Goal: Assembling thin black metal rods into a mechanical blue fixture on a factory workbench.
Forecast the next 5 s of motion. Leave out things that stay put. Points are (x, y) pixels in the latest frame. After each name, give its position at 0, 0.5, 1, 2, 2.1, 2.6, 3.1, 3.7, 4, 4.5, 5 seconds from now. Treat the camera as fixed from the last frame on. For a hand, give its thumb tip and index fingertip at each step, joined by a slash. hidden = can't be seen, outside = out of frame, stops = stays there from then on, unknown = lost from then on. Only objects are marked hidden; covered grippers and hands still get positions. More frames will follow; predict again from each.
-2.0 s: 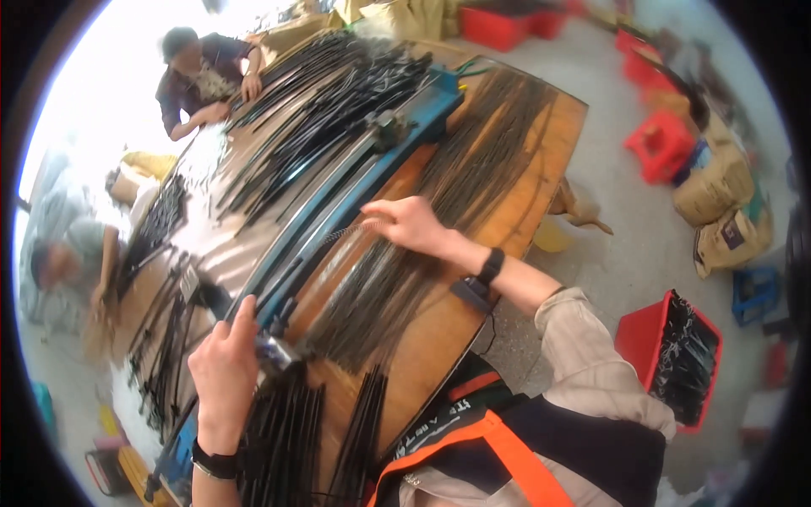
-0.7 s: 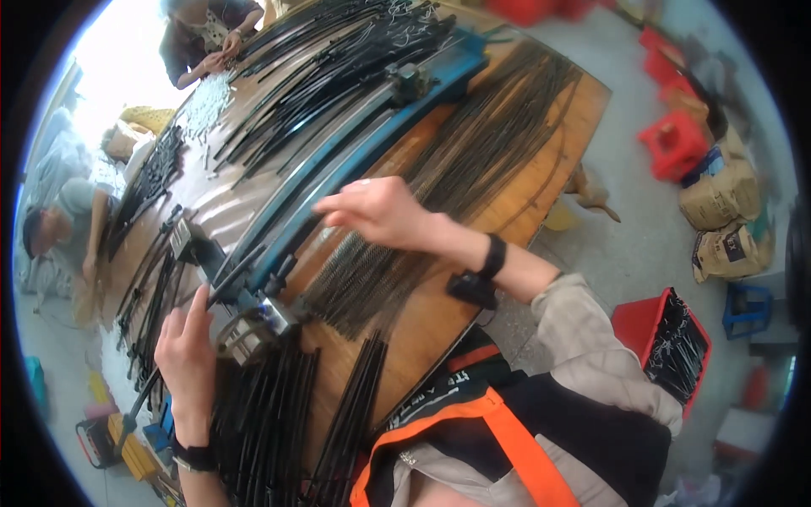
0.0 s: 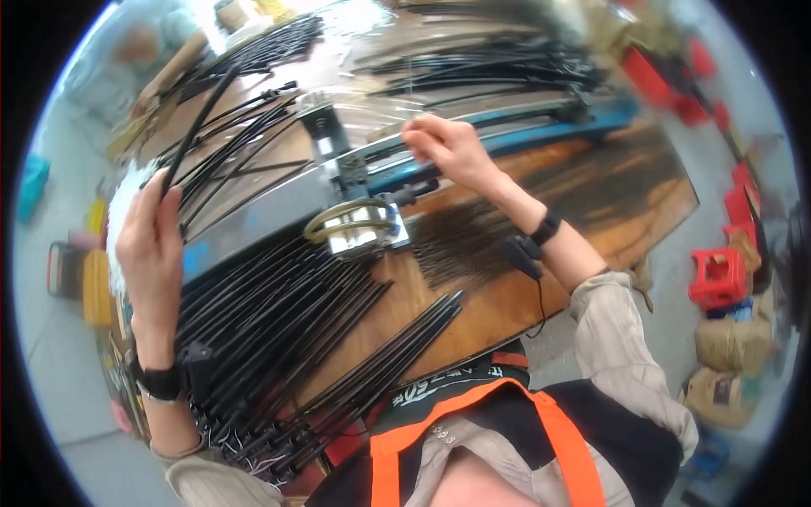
black umbrella shaft rod: (158, 203) (158, 274) (195, 242) (216, 224) (221, 221) (226, 210) (218, 217) (220, 223) (256, 188) (220, 182) hidden
long thin coil spring: (411, 82) (286, 97) (395, 119) (436, 135) hidden hidden hidden hidden hidden hidden hidden
left hand: (165, 197)/(159, 172) (164, 270)/(155, 254) (211, 243)/(209, 231) (309, 176)/(300, 184) (311, 177)/(301, 184) (303, 174)/(293, 180) (311, 173)/(302, 179) (295, 183)/(293, 184) (286, 181)/(282, 183) (239, 180)/(240, 171) (414, 357)/(406, 328)
right hand: (407, 137)/(401, 131) (295, 152)/(297, 148) (494, 106)/(488, 105) (526, 115)/(522, 107) (507, 125)/(495, 112) (466, 175)/(459, 168) (481, 181)/(473, 179) (472, 201)/(466, 194) (429, 192)/(422, 179) (507, 271)/(521, 264) (521, 272)/(511, 265)

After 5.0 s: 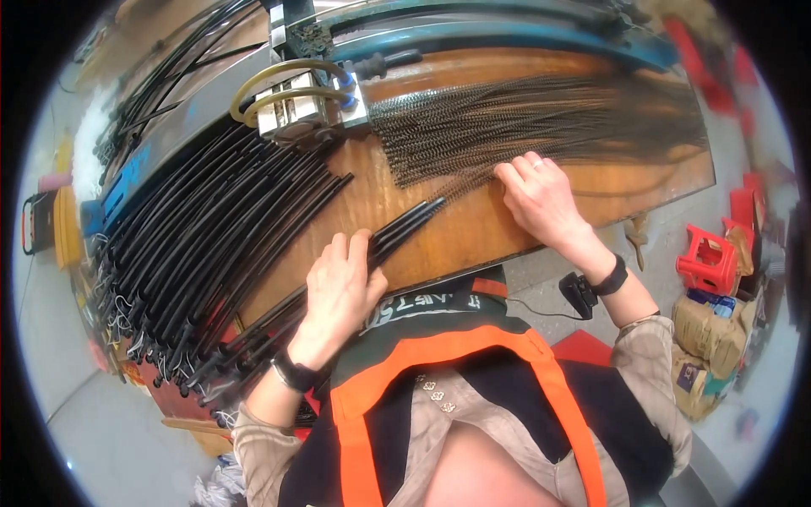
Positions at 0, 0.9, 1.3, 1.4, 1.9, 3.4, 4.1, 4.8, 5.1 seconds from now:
black umbrella shaft rod: hidden (278, 245) (262, 294) (262, 294) (224, 225) (186, 108) hidden (78, 203) (82, 200)
long thin coil spring: hidden hidden (507, 146) (513, 137) (473, 114) (429, 48) outside outside outside
left hand: (377, 271)/(369, 235) (295, 240)/(293, 226) (320, 250)/(317, 231) (323, 254)/(321, 234) (311, 204)/(312, 194) (256, 87)/(307, 45) unknown
right hand: (517, 188)/(507, 177) (447, 219)/(443, 214) (414, 166)/(405, 160) (414, 170)/(402, 162) (428, 171)/(387, 132) (462, 57)/(465, 29) (465, 31)/(459, 21) (249, 25)/(249, 24) (263, 35)/(263, 33)

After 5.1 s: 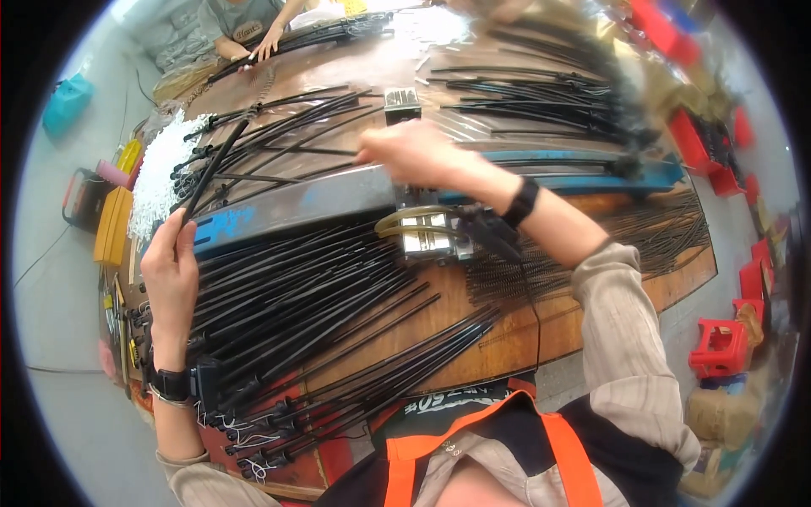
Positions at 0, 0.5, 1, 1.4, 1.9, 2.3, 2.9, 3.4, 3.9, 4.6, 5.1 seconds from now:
black umbrella shaft rod: (180, 226) (278, 190) (273, 194) (275, 191) (291, 192) (271, 157) hidden hidden hidden hidden hidden
black umbrella shaft rod: hidden hidden hidden hidden hidden hidden (343, 362) (341, 386) (407, 219) (484, 183) (456, 182)
long thin coil spring: (298, 76) (518, 148) (512, 159) hidden hidden hidden hidden hidden hidden hidden hidden
long thin coil spring: hidden hidden hidden hidden hidden hidden (542, 266) (562, 296) (562, 208) (575, 208) (562, 200)
left hand: (184, 229)/(179, 212) (354, 178)/(352, 173) (369, 172)/(362, 171) (359, 170)/(350, 173) (356, 178)/(349, 180) (301, 158)/(297, 154) (399, 335)/(395, 332) (435, 352)/(431, 354) (430, 229)/(467, 205) (463, 184)/(480, 173) (423, 192)/(447, 174)
right hand: (376, 153)/(375, 150) (591, 151)/(588, 151) (586, 155)/(586, 151) (533, 216)/(529, 195) (493, 229)/(491, 216) (506, 328)/(511, 316) (469, 293)/(466, 287) (495, 316)/(475, 308) (553, 231)/(567, 203) (571, 208)/(574, 190) (551, 212)/(557, 203)

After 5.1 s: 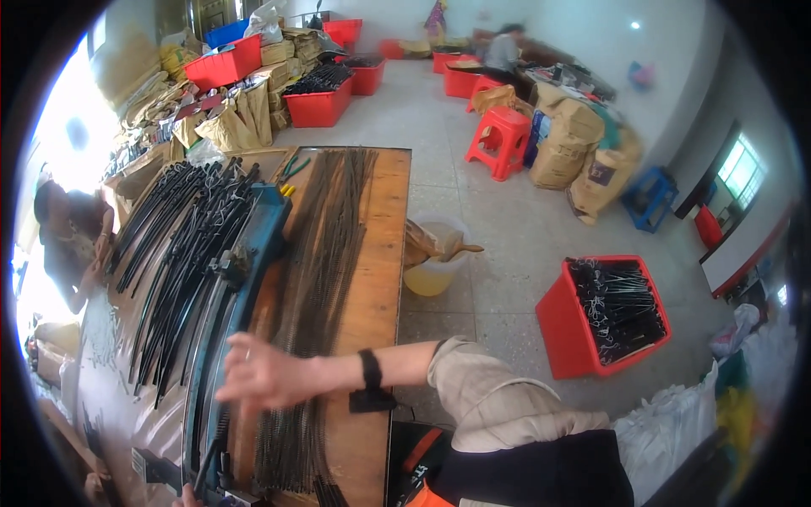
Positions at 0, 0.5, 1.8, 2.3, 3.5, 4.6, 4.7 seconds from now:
black umbrella shaft rod: (200, 482) outside hidden outside hidden hidden hidden
long thin coil spring: (228, 399) (213, 436) (120, 504) (190, 379) (155, 411) (159, 443) (159, 443)
left hand: outside/(193, 487) outside unknown
right hand: (236, 416)/(229, 406) (233, 427)/(216, 417) (188, 501)/(187, 499) (210, 306)/(208, 307) (195, 367)/(196, 360) (192, 381)/(194, 374) (192, 381)/(194, 374)

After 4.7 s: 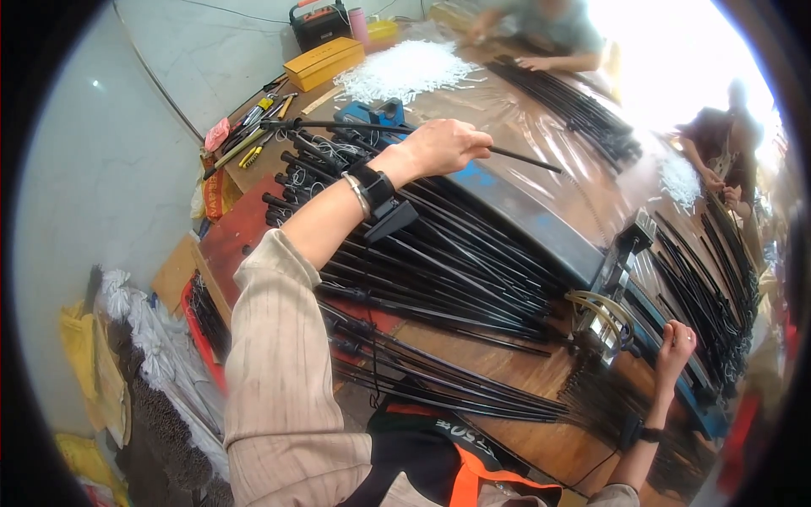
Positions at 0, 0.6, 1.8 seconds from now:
black umbrella shaft rod: (412, 132) (398, 149) (533, 190)
long thin coil spring: (627, 234) (621, 236) (658, 331)
left hand: (483, 155)/(482, 150) (470, 166)/(465, 162) (561, 221)/(572, 221)
right hand: (669, 324)/(670, 327) (668, 323)/(670, 326) (701, 373)/(701, 373)

